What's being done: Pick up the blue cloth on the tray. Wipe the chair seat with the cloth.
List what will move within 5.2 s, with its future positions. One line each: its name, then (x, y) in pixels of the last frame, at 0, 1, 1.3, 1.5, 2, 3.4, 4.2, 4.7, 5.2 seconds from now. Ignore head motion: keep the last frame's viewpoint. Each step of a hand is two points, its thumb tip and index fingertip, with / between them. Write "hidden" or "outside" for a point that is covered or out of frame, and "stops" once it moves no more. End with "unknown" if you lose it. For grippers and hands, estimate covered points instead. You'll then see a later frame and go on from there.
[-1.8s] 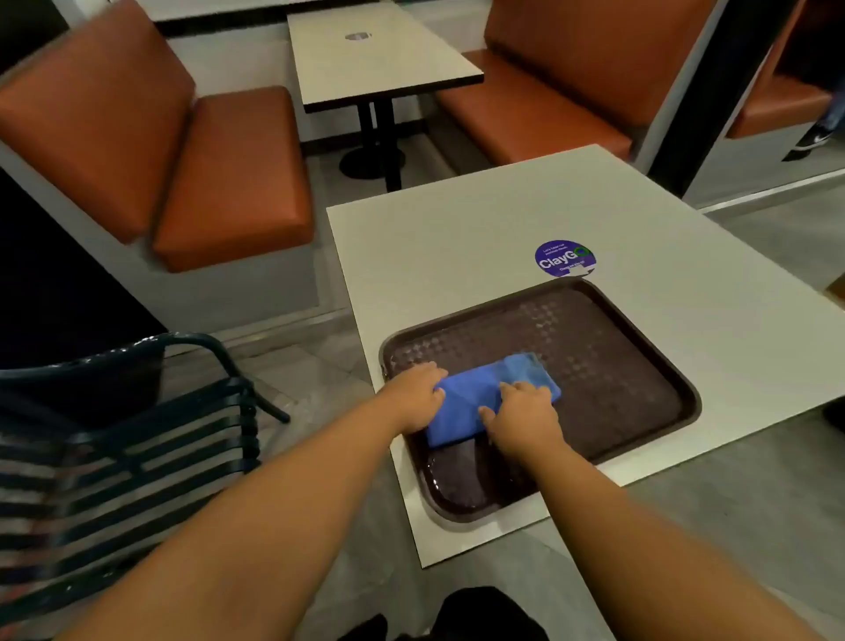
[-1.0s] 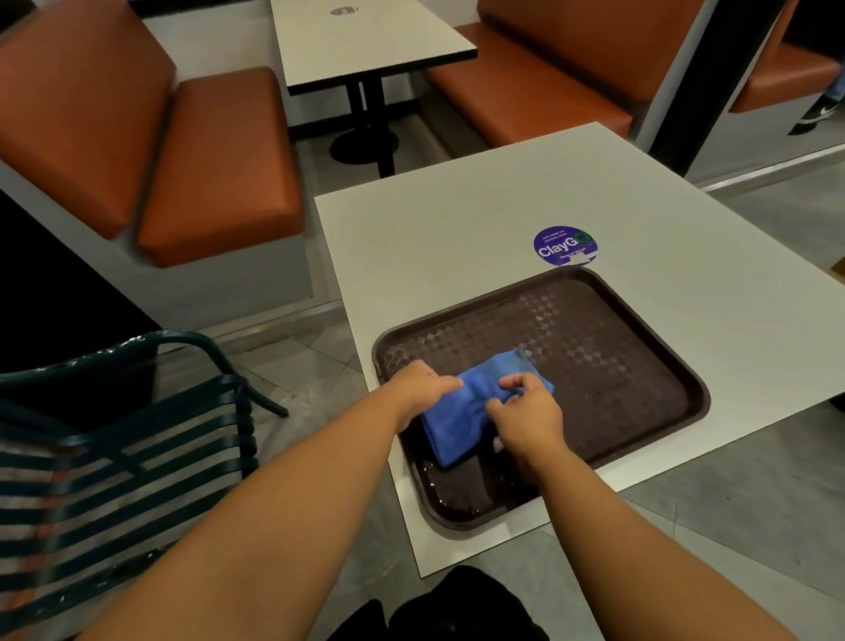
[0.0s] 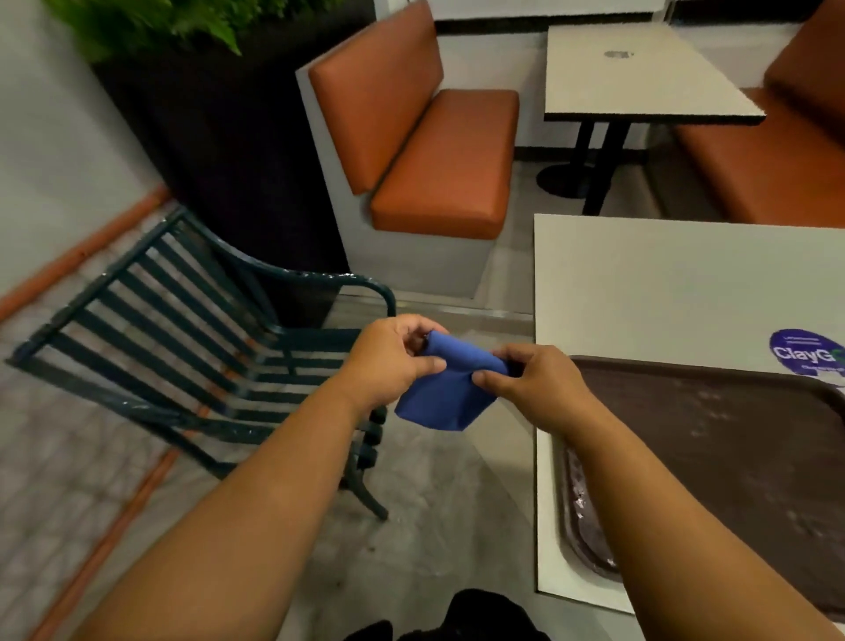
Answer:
blue cloth: (452, 383) (248, 394) (313, 453) (346, 469) (348, 459) (320, 441) (309, 438) (303, 430) (305, 427)
left hand: (442, 362)/(450, 334) (180, 354)/(191, 358) (188, 401)/(195, 403) (217, 418)/(216, 416) (278, 423)/(275, 411) (277, 445)/(263, 410) (265, 446)/(227, 414) (261, 444)/(222, 417) (259, 446)/(221, 420)
right hand: (477, 374)/(475, 364) (231, 415)/(240, 392) (303, 471)/(314, 455) (338, 464)/(361, 463) (355, 441)/(346, 446) (308, 460)/(322, 428) (294, 465)/(302, 425) (289, 444)/(304, 419) (291, 443)/(305, 411)

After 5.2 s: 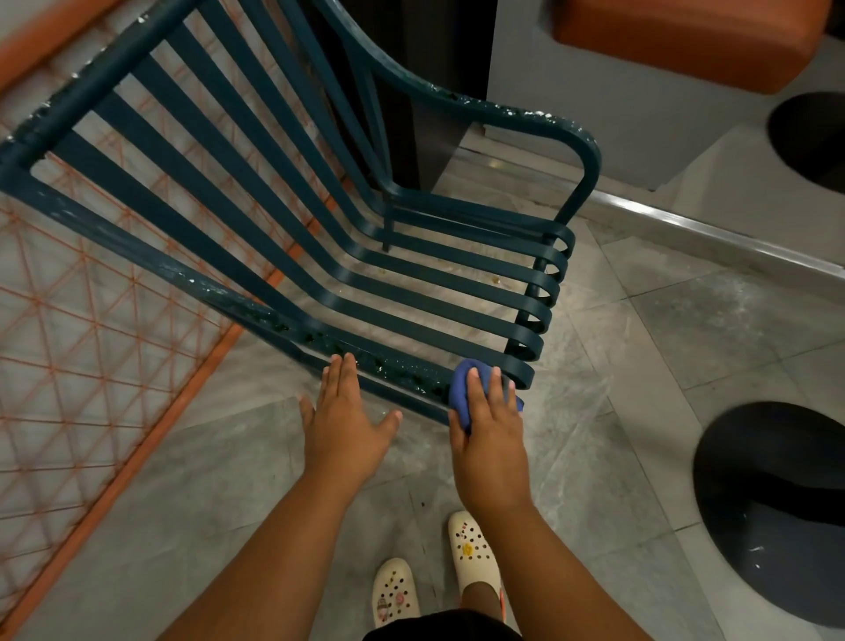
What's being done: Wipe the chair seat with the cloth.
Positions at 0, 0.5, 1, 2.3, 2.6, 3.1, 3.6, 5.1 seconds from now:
blue cloth: (475, 391) (466, 390) (438, 392) (445, 402) (498, 411) (457, 393) (445, 377) (418, 388)
left hand: (396, 401)/(340, 345) (390, 399)/(335, 343) (367, 406)/(338, 347) (346, 411)/(346, 350) (342, 417)/(345, 353) (347, 414)/(344, 353) (352, 415)/(345, 354) (410, 389)/(392, 372)
right hand: (450, 412)/(478, 363) (441, 416)/(461, 362) (408, 438)/(403, 377) (436, 460)/(410, 394) (482, 426)/(512, 387) (436, 425)/(439, 376) (443, 375)/(429, 359) (438, 399)/(446, 353)

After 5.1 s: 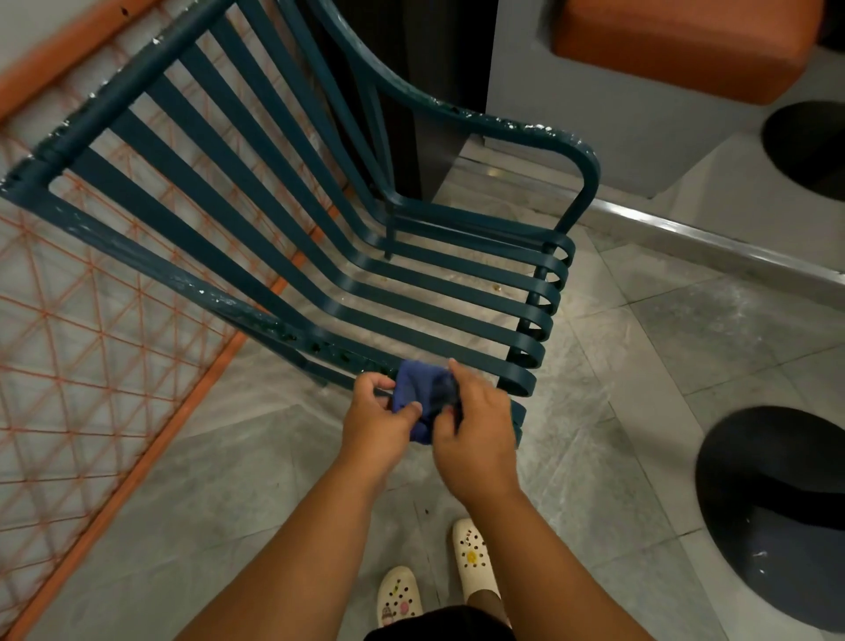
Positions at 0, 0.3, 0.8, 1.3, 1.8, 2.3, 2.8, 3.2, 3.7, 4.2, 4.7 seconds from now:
blue cloth: (425, 397) (421, 394) (407, 378) (387, 369) (387, 375) (377, 371) (327, 349) (328, 348) (321, 344) (324, 346) (286, 327)
left hand: (417, 397)/(400, 381) (399, 390)/(403, 364) (414, 414)/(415, 366) (405, 410)/(405, 370) (369, 417)/(385, 369) (360, 415)/(381, 365) (322, 380)/(329, 327) (325, 364)/(333, 318) (299, 362)/(325, 309) (292, 388)/(321, 327) (275, 350)/(291, 303)
right hand: (445, 407)/(452, 362) (463, 408)/(466, 388) (464, 407)/(466, 390) (452, 411)/(448, 385) (419, 394)/(419, 374) (420, 394)/(420, 374) (420, 394)/(421, 371) (421, 395)/(422, 373) (419, 395)/(419, 374) (380, 380)/(381, 362) (381, 381)/(382, 365)

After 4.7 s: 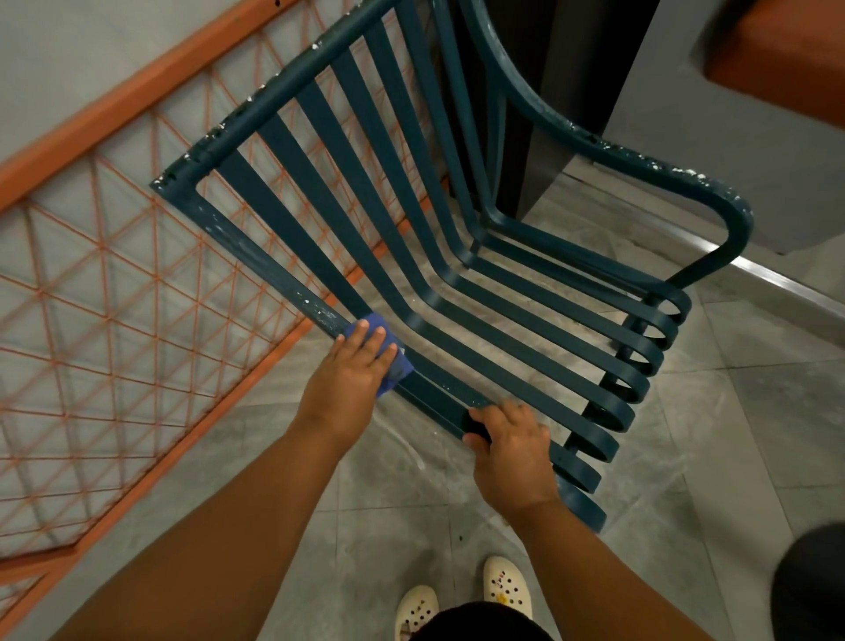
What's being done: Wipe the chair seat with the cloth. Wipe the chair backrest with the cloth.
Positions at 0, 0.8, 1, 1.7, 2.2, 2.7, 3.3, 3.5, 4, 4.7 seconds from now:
blue cloth: (380, 352) (408, 371) (422, 383) (423, 378) (418, 376) (410, 369) (398, 364) (393, 363) (362, 340) (319, 303)
left hand: (365, 372)/(391, 330) (373, 423)/(417, 369) (376, 430)/(419, 378) (407, 410)/(438, 364) (386, 404)/(436, 371) (427, 378)/(421, 349) (413, 384)/(412, 339) (377, 377)/(409, 332) (338, 347)/(377, 308) (285, 331)/(316, 289)
right hand: (468, 431)/(471, 412) (465, 435)/(470, 416) (466, 436)/(470, 415) (459, 427)/(467, 415) (457, 424)/(463, 410) (459, 427)/(466, 414) (464, 443)/(444, 401) (439, 411)/(430, 370) (436, 421)/(432, 377) (436, 421)/(434, 374)

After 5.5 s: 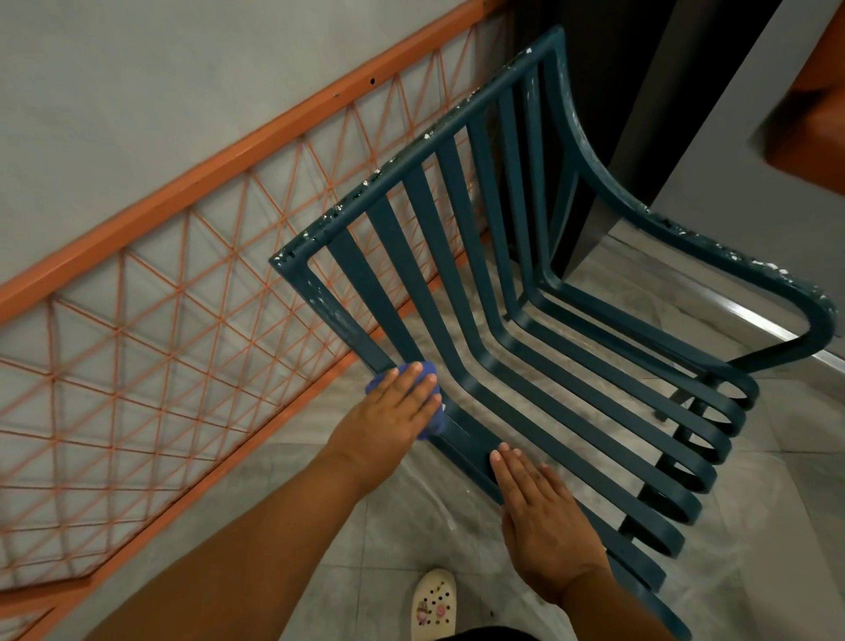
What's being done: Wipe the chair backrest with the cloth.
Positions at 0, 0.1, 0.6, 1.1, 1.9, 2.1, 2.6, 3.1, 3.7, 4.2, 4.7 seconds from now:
blue cloth: (411, 397) (418, 395) (370, 349) (344, 327) (333, 316) (327, 312) (361, 341) (399, 374) (317, 302) (297, 276) (310, 254)
left hand: (386, 430)/(428, 390) (385, 409)/(430, 375) (347, 361)/(378, 333) (331, 335)/(353, 311) (328, 327)/(350, 301) (338, 329)/(351, 301) (360, 360)/(376, 329) (363, 403)/(398, 365) (315, 307)/(337, 288) (284, 287)/(280, 245) (308, 248)/(306, 225)

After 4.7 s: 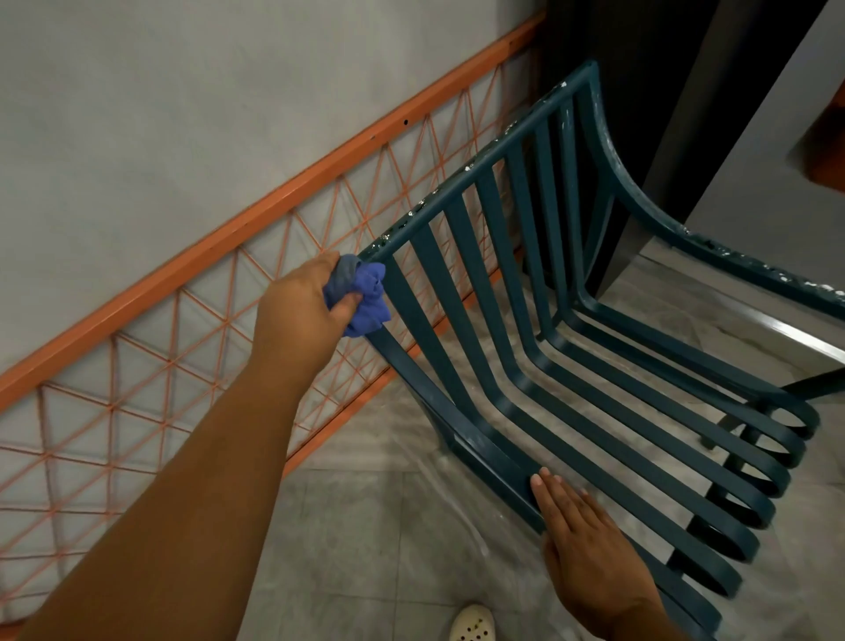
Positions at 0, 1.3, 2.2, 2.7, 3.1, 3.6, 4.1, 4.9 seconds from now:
blue cloth: (358, 293) (371, 279) (391, 259) (363, 261) (342, 271) (396, 235) (402, 227) (407, 226)
left hand: (356, 288)/(354, 266) (364, 278)/(361, 242) (389, 261)/(371, 234) (348, 245)/(352, 205) (296, 249)/(304, 207) (342, 251)/(345, 240) (338, 263)/(354, 263) (342, 265)/(349, 263)
right hand: (546, 551)/(540, 481) (546, 514)/(542, 465) (530, 514)/(538, 454) (372, 291)/(372, 253) (333, 281)/(329, 262) (413, 259)/(385, 225) (420, 271)/(382, 240) (413, 266)/(371, 243)

